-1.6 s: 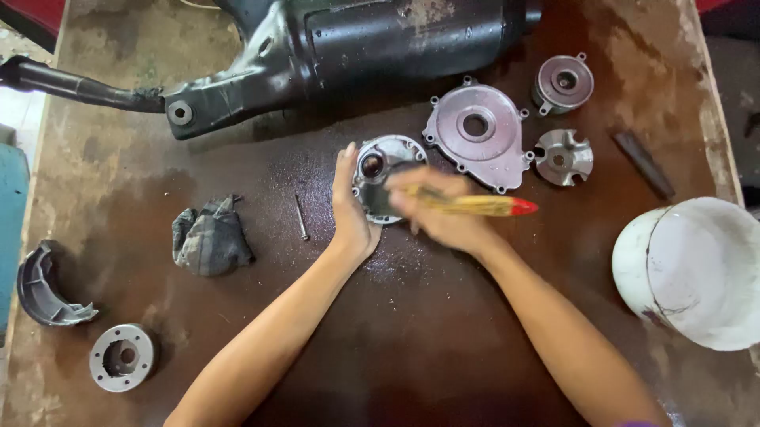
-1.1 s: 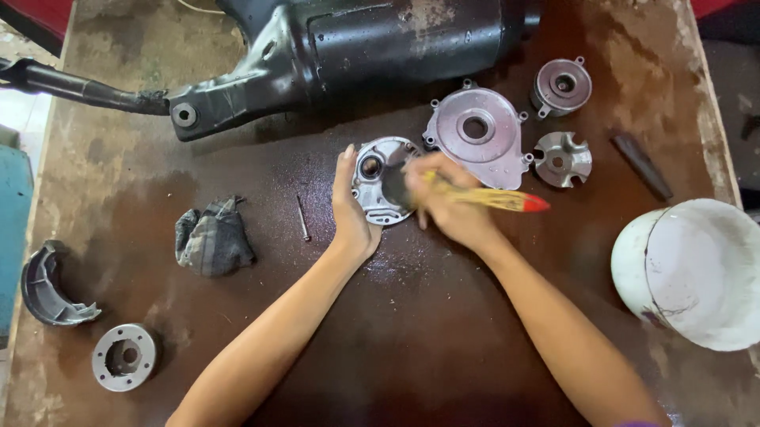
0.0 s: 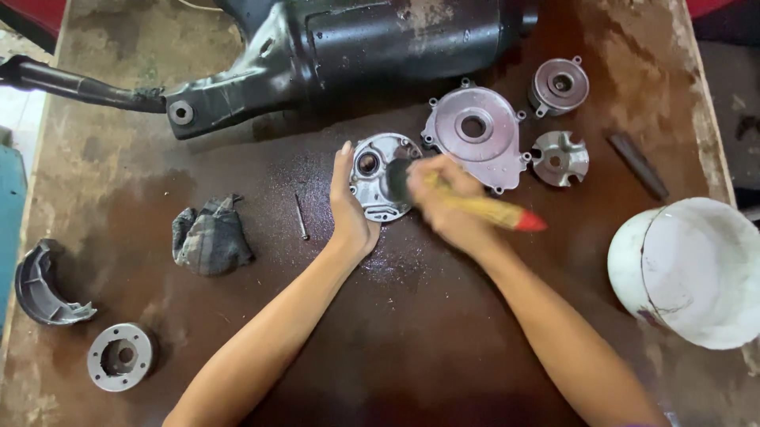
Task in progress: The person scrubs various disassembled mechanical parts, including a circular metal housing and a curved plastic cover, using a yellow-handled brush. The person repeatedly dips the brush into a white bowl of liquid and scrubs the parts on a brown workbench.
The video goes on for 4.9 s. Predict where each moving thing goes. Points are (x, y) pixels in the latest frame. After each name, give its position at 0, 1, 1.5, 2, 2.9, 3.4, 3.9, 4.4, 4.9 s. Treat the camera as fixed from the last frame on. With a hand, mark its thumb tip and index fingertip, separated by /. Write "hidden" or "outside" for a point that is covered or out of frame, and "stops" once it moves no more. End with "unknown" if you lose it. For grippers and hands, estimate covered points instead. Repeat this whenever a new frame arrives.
right hand: (414, 181)/(414, 175) (414, 180)/(416, 172) (423, 174)/(420, 172) (420, 174)/(418, 169) (410, 185)/(403, 178) (412, 191)/(405, 186) (401, 200)/(392, 189) (400, 193)/(395, 180) (424, 170)/(430, 158)

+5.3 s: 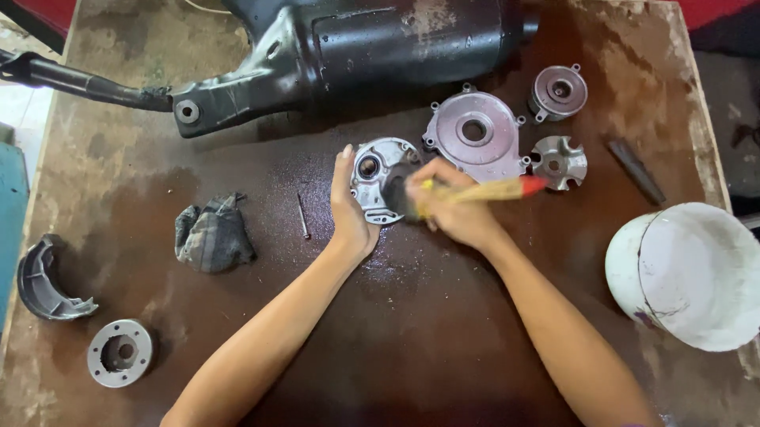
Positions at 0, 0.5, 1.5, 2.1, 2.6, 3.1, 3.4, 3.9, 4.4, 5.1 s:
yellow-handled brush with red tip: (465, 193) (465, 195) (463, 194) (446, 192) (446, 184) (451, 184) (445, 182) (457, 191) (479, 188) outside
round silver metal housing: (386, 180) (388, 180) (389, 181) (384, 177) (384, 177) (384, 177) (384, 177) (387, 178) (405, 164) (412, 176)
left hand: (344, 153)/(368, 146) (344, 151)/(375, 146) (363, 151)/(363, 143) outside/(525, 419) unknown
right hand: (410, 190)/(411, 190) (407, 195)/(407, 192) (415, 182)/(415, 177) (404, 181)/(407, 177) (403, 178)/(404, 177) (407, 176)/(409, 176) (414, 180)/(420, 169) (410, 183)/(409, 180) (426, 170)/(425, 165) (711, 244)/(716, 244)

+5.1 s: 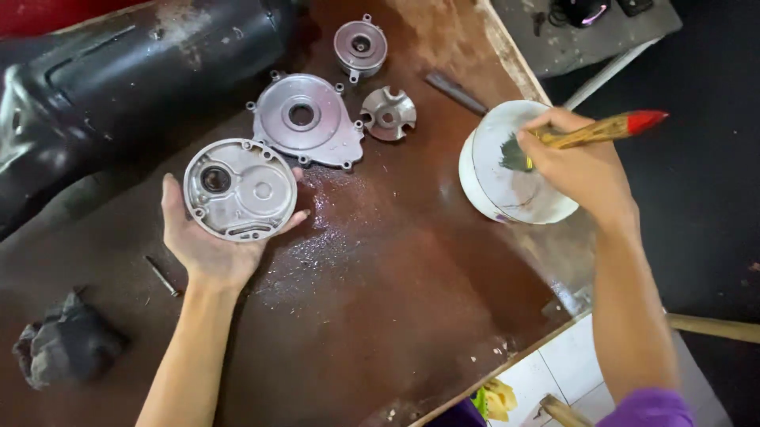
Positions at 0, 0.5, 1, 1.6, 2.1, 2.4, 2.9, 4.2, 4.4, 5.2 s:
yellow-handled brush with red tip: (576, 138) (437, 177) (298, 193) (314, 187) (308, 170) (312, 162) (306, 170) (304, 171) stops
round silver metal housing: (240, 190) (230, 190) (234, 188) (231, 187) (223, 186) (224, 187) (220, 189) stops
left hand: (161, 179)/(246, 145) (161, 177)/(201, 138) (176, 183)/(209, 145) (172, 183)/(204, 159) (162, 181)/(196, 161) (158, 181)/(197, 161) (156, 181)/(194, 161) (155, 185)/(188, 165) (155, 186)/(192, 165) (154, 187)/(184, 159)
right hand: (515, 137)/(521, 135) (366, 177)/(366, 166) (235, 182)/(238, 179) (254, 187)/(253, 188) (251, 182)/(251, 184) (257, 172)/(256, 172) (250, 179)/(250, 178) (248, 177)/(248, 178) (246, 187)/(246, 188) (248, 178)/(247, 177)

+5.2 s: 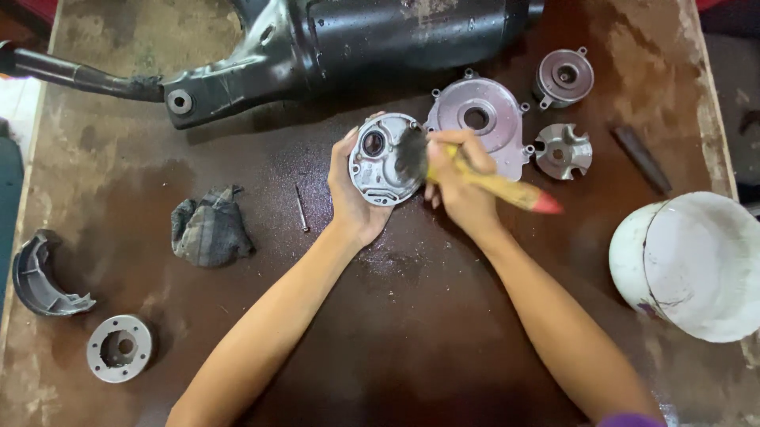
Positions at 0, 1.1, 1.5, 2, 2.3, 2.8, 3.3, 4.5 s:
yellow-handled brush with red tip: (475, 177) (464, 201) (476, 187) (469, 175) (462, 197) (471, 195) (460, 198) (205, 218)
round silver metal housing: (388, 159) (386, 161) (383, 155) (397, 165) (404, 169) (406, 174) (391, 157) (146, 185)
left hand: (350, 133)/(383, 118) (347, 134)/(381, 118) (342, 133)/(375, 114) (361, 136)/(395, 120) (372, 141)/(400, 122) (375, 147)/(414, 125) (359, 129)/(398, 105) (98, 229)/(66, 190)
right hand: (425, 158)/(422, 157) (417, 172)/(413, 169) (424, 161)/(422, 161) (415, 149)/(411, 139) (410, 161)/(407, 144) (415, 161)/(410, 147) (408, 160)/(403, 150) (139, 226)/(136, 215)

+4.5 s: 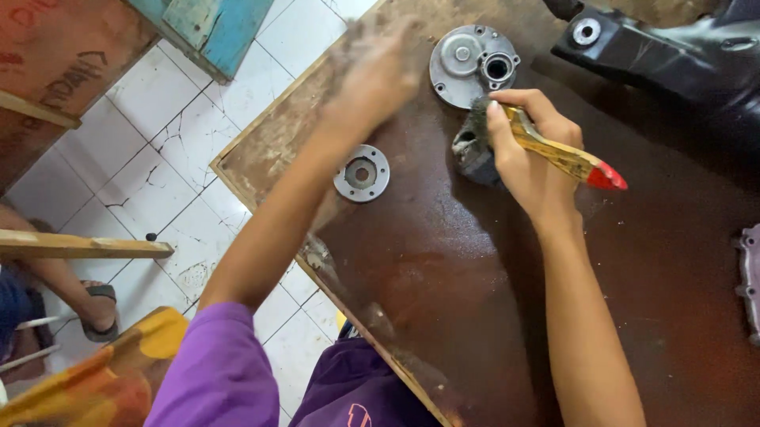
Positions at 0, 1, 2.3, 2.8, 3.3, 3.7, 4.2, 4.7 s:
yellow-handled brush with red tip: (546, 146) outside (745, 349) (730, 351) (729, 353) outside outside (747, 354)
curved grey brake shoe: hidden outside (692, 253) (698, 255) (695, 255) (697, 249) (706, 251) (691, 261)
left hand: (415, 72)/(425, 23) outside (715, 210)/(726, 226) (726, 212)/(729, 225) (727, 213)/(736, 226) (724, 210)/(735, 222) (739, 211)/(742, 224) (738, 233)/(753, 229)
right hand: (493, 107)/(497, 97) outside (730, 276)/(736, 279) (733, 278)/(734, 277) (736, 279)/(736, 281) (745, 277)/(742, 277) (719, 278)/(721, 278) (719, 280)/(724, 278)

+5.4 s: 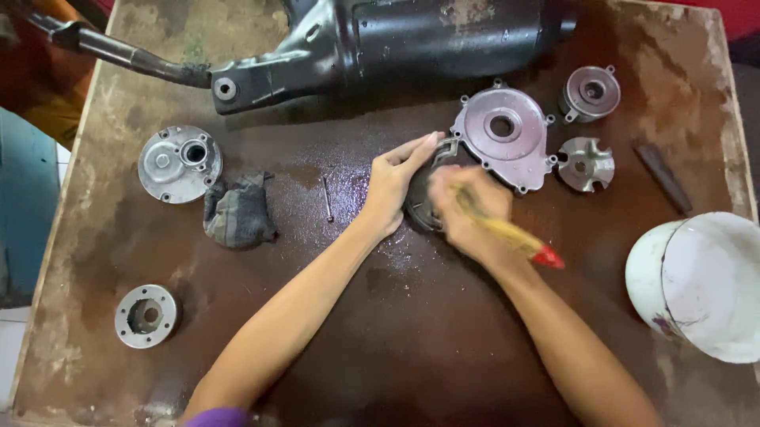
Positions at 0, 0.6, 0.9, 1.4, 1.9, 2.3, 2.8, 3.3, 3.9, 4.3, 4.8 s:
yellow-handled brush with red tip: (489, 224) (494, 212) (503, 191) (496, 211) (484, 221) (504, 193) (507, 195) (512, 198) (507, 200) (500, 204) (496, 207)
curved grey brake shoe: (422, 190) (423, 187) (433, 176) (432, 185) (429, 183) (424, 185) (426, 191) stops
left hand: (432, 145)/(443, 141) (428, 147)/(421, 148) (435, 151)/(438, 139) (431, 151)/(429, 134) (428, 145)/(438, 150) (421, 143)/(438, 152) (426, 148)/(434, 152) (428, 150)/(435, 157) stops
right hand: (436, 189)/(439, 180) (438, 182)/(439, 174) (462, 160)/(463, 151) (454, 170)/(456, 162) (448, 174)/(453, 165) (454, 169)/(454, 162) (459, 169)/(458, 164) (462, 171)/(460, 166) (462, 172)/(459, 166) (453, 174)/(451, 167) (453, 173)/(449, 170)

